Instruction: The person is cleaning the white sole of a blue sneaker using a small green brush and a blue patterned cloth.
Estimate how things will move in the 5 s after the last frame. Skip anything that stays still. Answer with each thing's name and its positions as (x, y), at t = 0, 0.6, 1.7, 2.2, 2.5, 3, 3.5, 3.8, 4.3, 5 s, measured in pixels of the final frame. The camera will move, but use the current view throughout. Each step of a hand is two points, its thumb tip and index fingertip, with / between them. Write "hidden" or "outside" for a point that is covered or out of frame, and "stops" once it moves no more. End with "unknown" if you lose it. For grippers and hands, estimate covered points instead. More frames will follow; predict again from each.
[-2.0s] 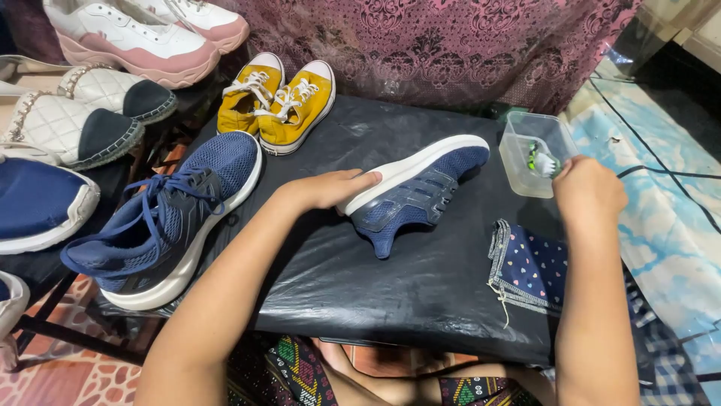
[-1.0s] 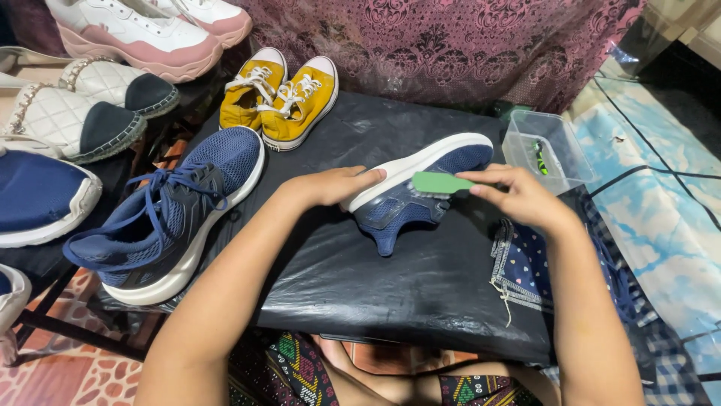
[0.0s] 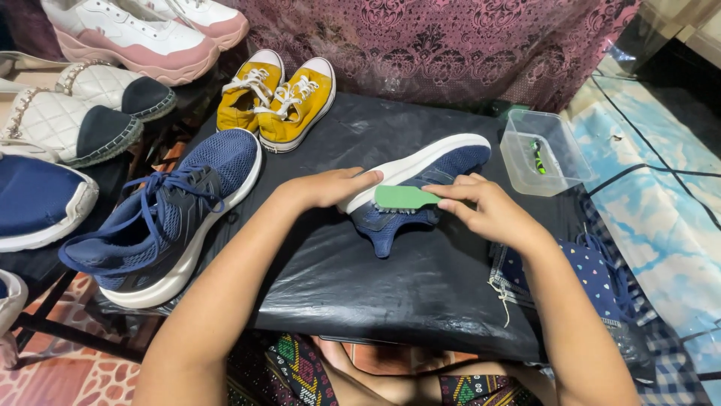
small green brush: (412, 197) (441, 183) (442, 180) (437, 177) (436, 176) (444, 170) (447, 176) (403, 200) (406, 198) (423, 188)
left hand: (384, 173)/(368, 191) (383, 168)/(368, 184) (383, 167)/(360, 177) (382, 164)/(357, 169) (382, 164)/(352, 169) (380, 167)/(352, 173) stops
right hand: (441, 204)/(426, 187) (466, 193)/(452, 177) (468, 193)/(456, 177) (466, 186)/(452, 170) (465, 187)/(453, 170) (466, 171)/(463, 165) (468, 177)/(467, 171) (422, 197)/(418, 189) (423, 194)/(422, 188) (436, 173)/(454, 181)

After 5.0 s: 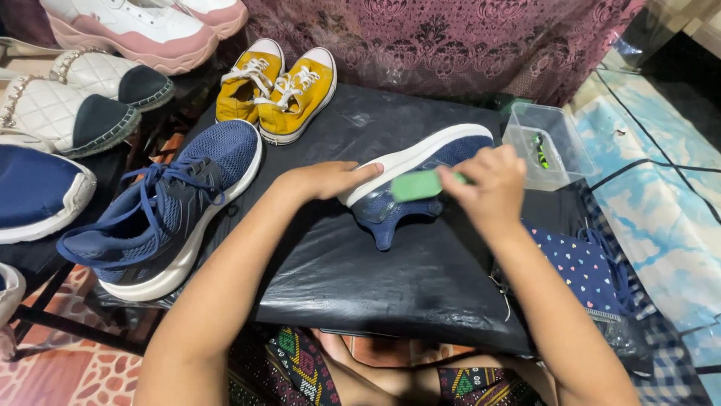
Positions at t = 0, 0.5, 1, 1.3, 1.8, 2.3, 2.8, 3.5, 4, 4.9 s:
small green brush: (426, 184) (405, 201) (389, 215) (439, 173) (445, 171) (448, 163) (448, 161) (407, 196) (414, 191) (447, 164)
right hand: (440, 169)/(458, 178) (420, 186)/(445, 191) (401, 202)/(425, 194) (452, 164)/(470, 173) (458, 164)/(475, 186) (461, 159)/(478, 184) (462, 158)/(474, 181) (420, 192)/(441, 204) (425, 187)/(446, 200) (462, 162)/(479, 186)

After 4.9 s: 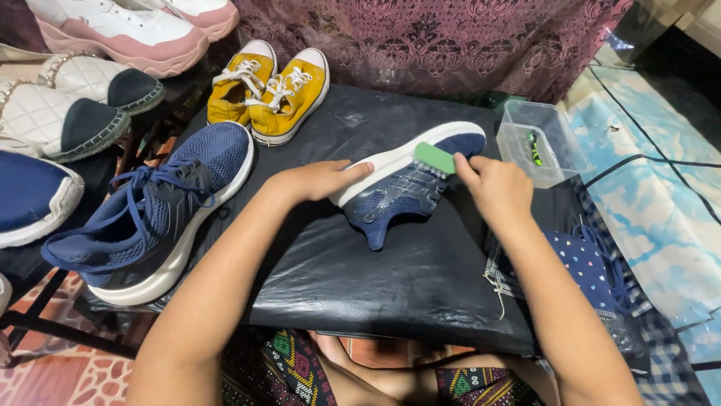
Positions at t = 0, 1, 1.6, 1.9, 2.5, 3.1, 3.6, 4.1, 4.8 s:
small green brush: (440, 161) (433, 162) (442, 157) (395, 196) (416, 174) (428, 171) (429, 171) (447, 192) (441, 170)
right hand: (455, 158)/(474, 183) (445, 159)/(461, 182) (452, 158)/(470, 181) (410, 191)/(431, 204) (429, 171)/(447, 188) (441, 169)/(468, 190) (443, 166)/(465, 189) (454, 182)/(468, 189) (448, 163)/(461, 172)

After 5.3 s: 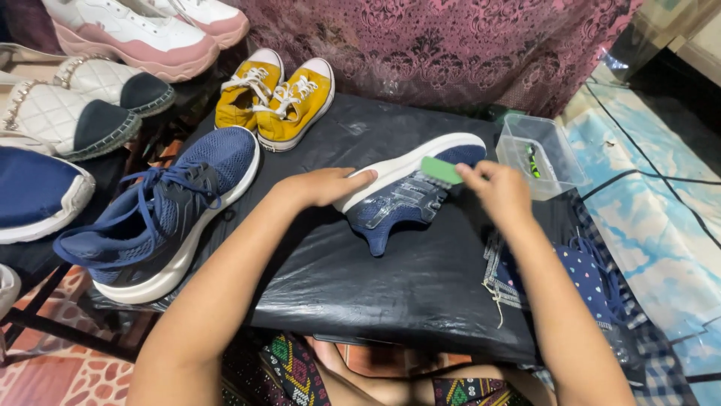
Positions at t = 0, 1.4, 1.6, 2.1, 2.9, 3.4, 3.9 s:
small green brush: (447, 173) (428, 175) (433, 175) (453, 174) (422, 207) (424, 207) (423, 191)
right hand: (458, 168)/(472, 187) (441, 170)/(457, 188) (448, 173)/(461, 193) (464, 164)/(471, 178) (429, 179)/(439, 195) (431, 180)/(444, 194) (432, 173)/(443, 194)

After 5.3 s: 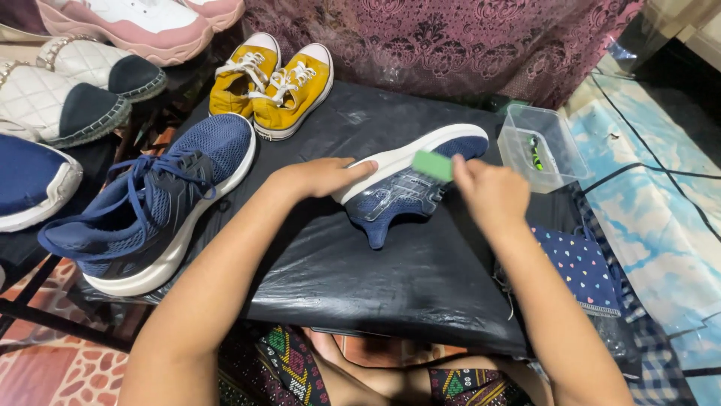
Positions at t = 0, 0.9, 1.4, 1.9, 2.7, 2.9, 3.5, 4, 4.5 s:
small green brush: (439, 168) (441, 162) (449, 177) (455, 177) (425, 205) (439, 196) (460, 185) (462, 179) (449, 180)
blue sneaker with white sole: (409, 178) (411, 177) (416, 176) (417, 176) (415, 180) (416, 180) (417, 181) (417, 182) (422, 188)
left hand: (378, 160)/(353, 163) (380, 159)/(355, 163) (380, 161)/(352, 165) (375, 166)/(352, 164) (380, 171)/(355, 167) (391, 174)/(355, 169) (390, 173)/(358, 172) (387, 162)/(359, 166) (392, 172)/(380, 163)
right hand: (455, 160)/(472, 184) (458, 158)/(467, 178) (458, 164)/(469, 178) (458, 164)/(477, 165) (418, 200)/(449, 185) (430, 190)/(465, 179) (454, 176)/(490, 169) (459, 170)/(490, 173) (447, 176)/(483, 178)

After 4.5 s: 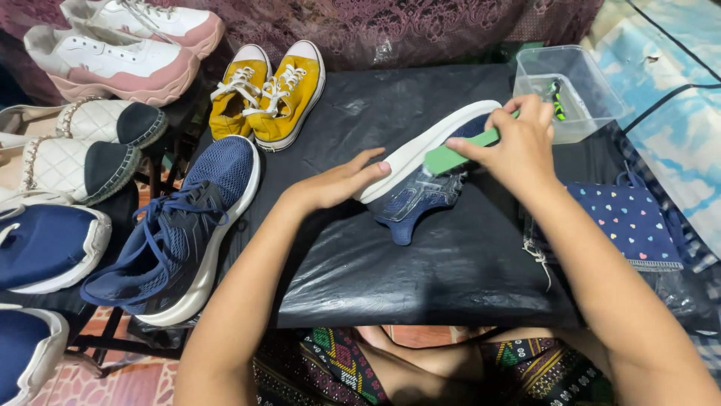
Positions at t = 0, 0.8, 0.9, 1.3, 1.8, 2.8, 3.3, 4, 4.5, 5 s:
small green brush: (460, 151) (400, 206) (425, 179) (392, 208) (385, 218) (392, 210) (400, 214) (452, 164) (446, 169) (427, 179)
blue sneaker with white sole: (428, 167) (429, 154) (429, 155) (432, 150) (432, 151) (430, 147) (430, 146) (431, 155) stops
left hand: (390, 160)/(383, 150) (389, 163)/(386, 156) (388, 163)/(385, 157) (394, 169)/(382, 185) (393, 170)/(378, 192) stops
right hand: (456, 147)/(496, 141) (388, 204)/(429, 184) (414, 172)/(462, 158) (382, 203)/(408, 189) (372, 219)/(384, 204) (383, 203)/(398, 195) (388, 209)/(401, 200) (458, 152)/(465, 149) (451, 152)/(459, 149) (427, 166)/(435, 161)

